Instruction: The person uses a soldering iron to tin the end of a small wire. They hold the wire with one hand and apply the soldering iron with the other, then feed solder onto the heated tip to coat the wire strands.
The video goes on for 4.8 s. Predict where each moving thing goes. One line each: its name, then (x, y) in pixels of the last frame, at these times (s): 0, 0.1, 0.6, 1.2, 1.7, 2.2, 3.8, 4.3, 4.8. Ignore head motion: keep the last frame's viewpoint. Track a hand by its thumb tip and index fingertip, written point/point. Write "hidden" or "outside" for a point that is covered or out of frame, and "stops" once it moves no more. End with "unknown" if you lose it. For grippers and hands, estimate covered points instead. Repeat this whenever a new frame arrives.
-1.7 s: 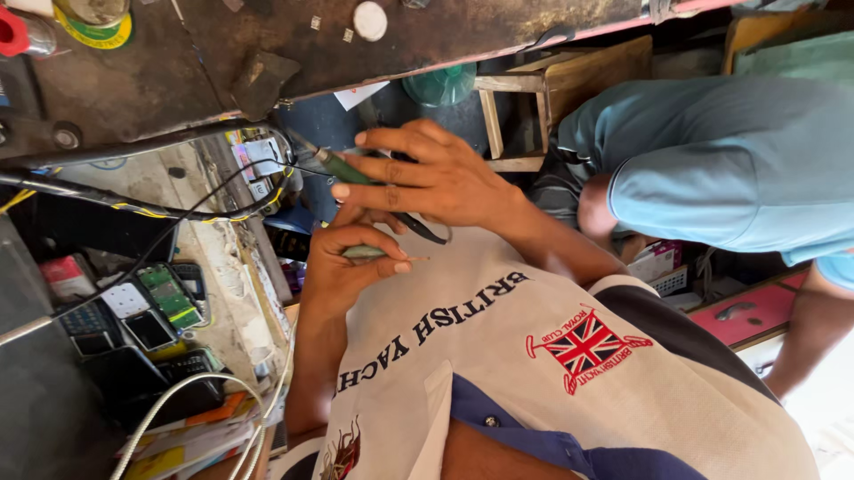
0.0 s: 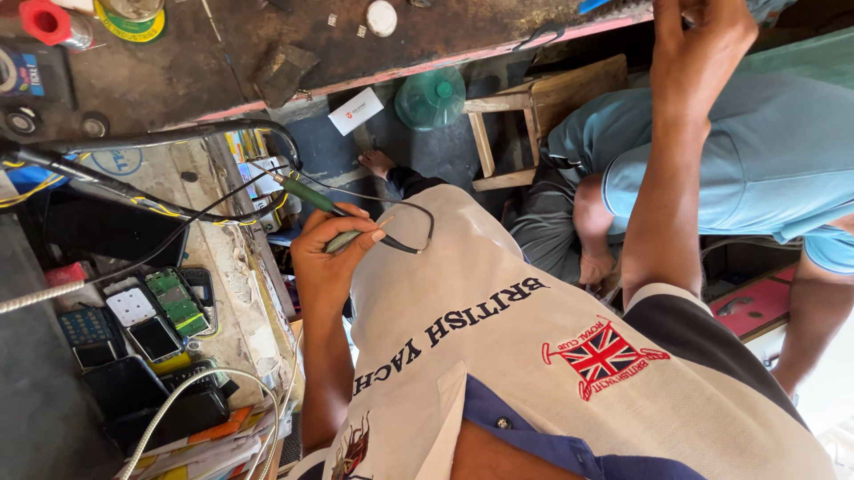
green-handled soldering iron: (328, 207) (330, 206) (329, 206) (321, 209) (323, 211) (324, 212) (342, 197) (335, 164) (327, 142)
small green spool of copper wick wire: (342, 241) (341, 241) (342, 238) (336, 243) (339, 244) (339, 244) (351, 231) (340, 197) (327, 177)
left hand: (380, 234)/(373, 223) (381, 233)/(373, 222) (380, 232)/(371, 220) (375, 232)/(364, 222) (375, 231)/(365, 221) (377, 231)/(366, 222) (390, 226)/(382, 213) (374, 195)/(371, 188) (357, 176)/(353, 168)

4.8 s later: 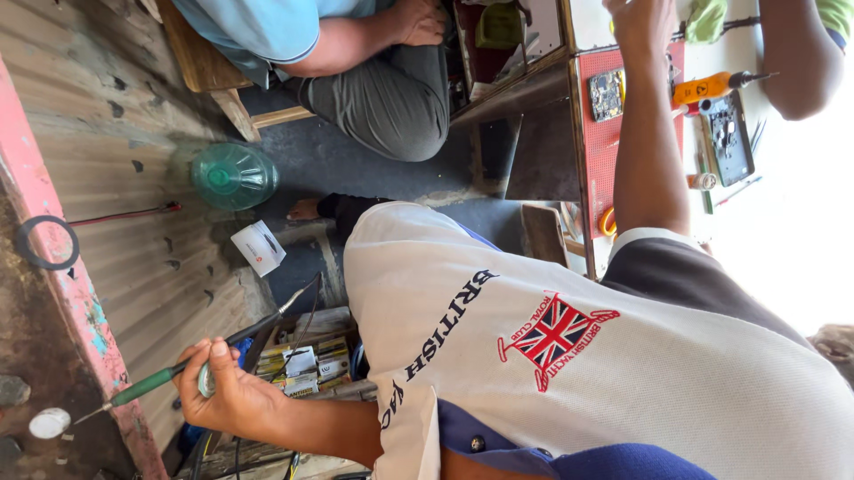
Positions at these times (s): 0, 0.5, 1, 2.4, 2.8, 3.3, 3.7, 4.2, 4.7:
green-handled soldering iron: (169, 373) (184, 407) (227, 329) (174, 361) (172, 368) (177, 360) stops
small green spool of copper wick wire: (205, 380) (225, 410) (261, 350) (254, 410) (197, 416) stops
left hand: (223, 347)/(211, 351) (238, 368)/(226, 375) (278, 322)/(264, 320) (228, 390)/(221, 409) (217, 409)/(205, 427) (212, 408)/(200, 426) (212, 410)/(198, 428) (215, 409)/(202, 426) (214, 407)/(205, 425)

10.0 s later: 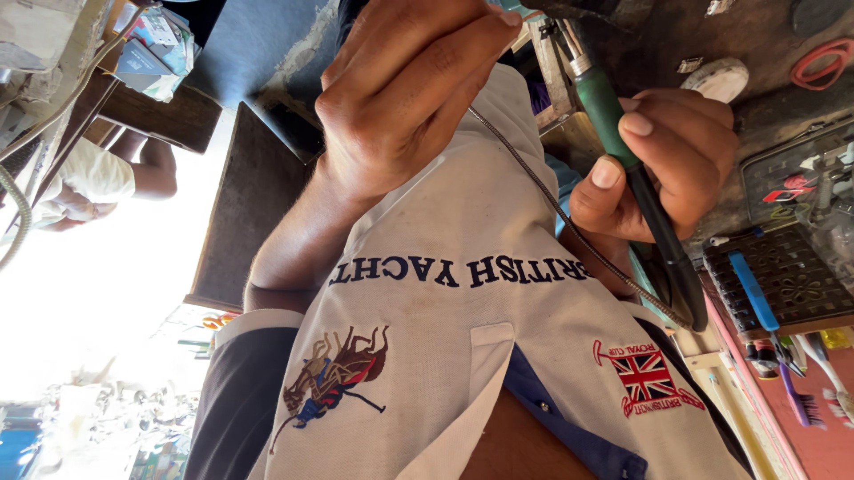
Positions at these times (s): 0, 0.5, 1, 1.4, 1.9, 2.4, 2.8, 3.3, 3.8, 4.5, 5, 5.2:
green-handled soldering iron: (626, 156) (625, 154) (624, 155) (622, 158) (624, 158) (625, 158) (624, 159) (623, 157) (626, 170) (632, 179) (627, 173) (628, 174)
left hand: (506, 42)/(502, 22) (507, 41)/(505, 20) (503, 43)/(504, 23) (504, 45)/(502, 22) (500, 43)/(502, 25) (506, 41)/(501, 19) (502, 44)/(495, 21) (503, 38)/(496, 15) (498, 48)/(495, 24) (509, 62)/(503, 39) (508, 55)/(509, 33) (514, 62)/(515, 33)
right hand: (606, 153)/(640, 123) (605, 153)/(637, 123) (603, 156)/(634, 123) (601, 155)/(632, 125) (603, 158)/(636, 127) (603, 153)/(633, 125) (603, 153)/(632, 125) (601, 152)/(630, 124) (607, 163)/(637, 137) (614, 175)/(641, 148) (605, 168)/(633, 142) (604, 172)/(634, 146)

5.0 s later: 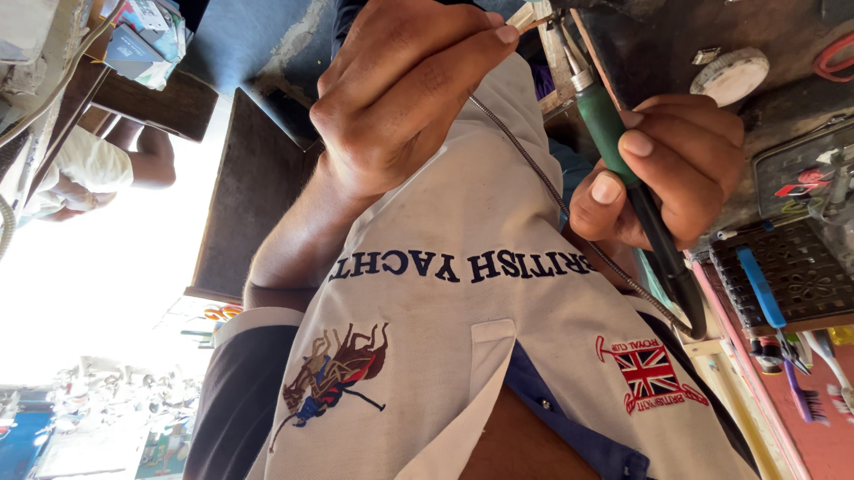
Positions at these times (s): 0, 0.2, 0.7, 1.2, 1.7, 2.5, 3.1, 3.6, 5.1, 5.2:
left hand: (503, 57)/(502, 36) (509, 63)/(508, 36) (506, 57)/(507, 37) (513, 56)/(505, 25) (515, 58)/(505, 28) (520, 63)/(505, 37) (524, 63)/(509, 41) (517, 62)/(506, 45) (521, 58)/(506, 35) (523, 59)/(509, 37)

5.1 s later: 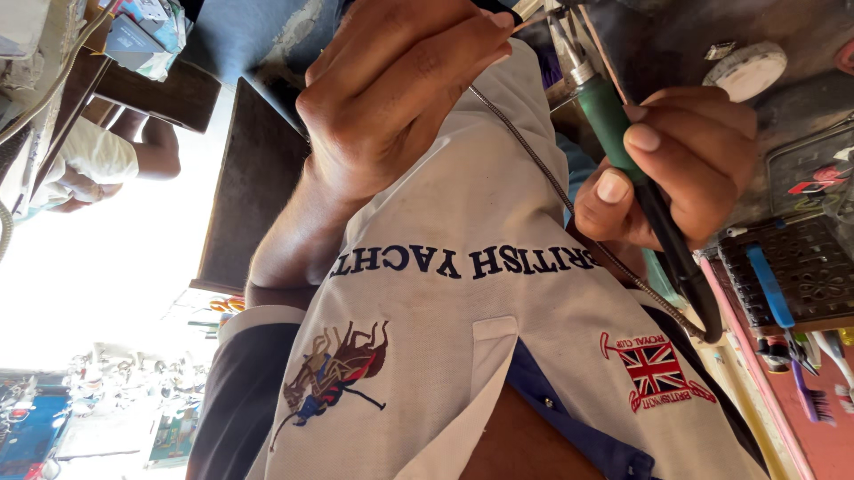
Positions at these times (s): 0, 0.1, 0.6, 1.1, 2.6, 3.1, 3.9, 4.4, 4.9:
green-handled soldering iron: (638, 171) (637, 172) (633, 186) (688, 186) (672, 48) (669, 54) (723, 190) (684, 233) (659, 216)
small green spool of copper wick wire: (524, 24) (523, 27) (505, 36) (388, 79) (403, 59) (408, 65) (418, 101) (542, 60) (551, 71)
left hand: (512, 55)/(494, 31) (514, 55)/(496, 32) (498, 58)/(478, 38) (472, 59)/(453, 19) (487, 32)/(457, 44) (484, 47)/(460, 39) (483, 64)/(483, 50) (514, 79)/(520, 54) (525, 90)/(532, 64)
right hand: (609, 164)/(643, 137) (609, 164)/(643, 139) (609, 177)/(639, 154) (674, 192)/(721, 158) (601, 40)/outside (637, 62)/outside (675, 202)/(750, 189) (682, 257)/(694, 193) (637, 207)/(682, 179)

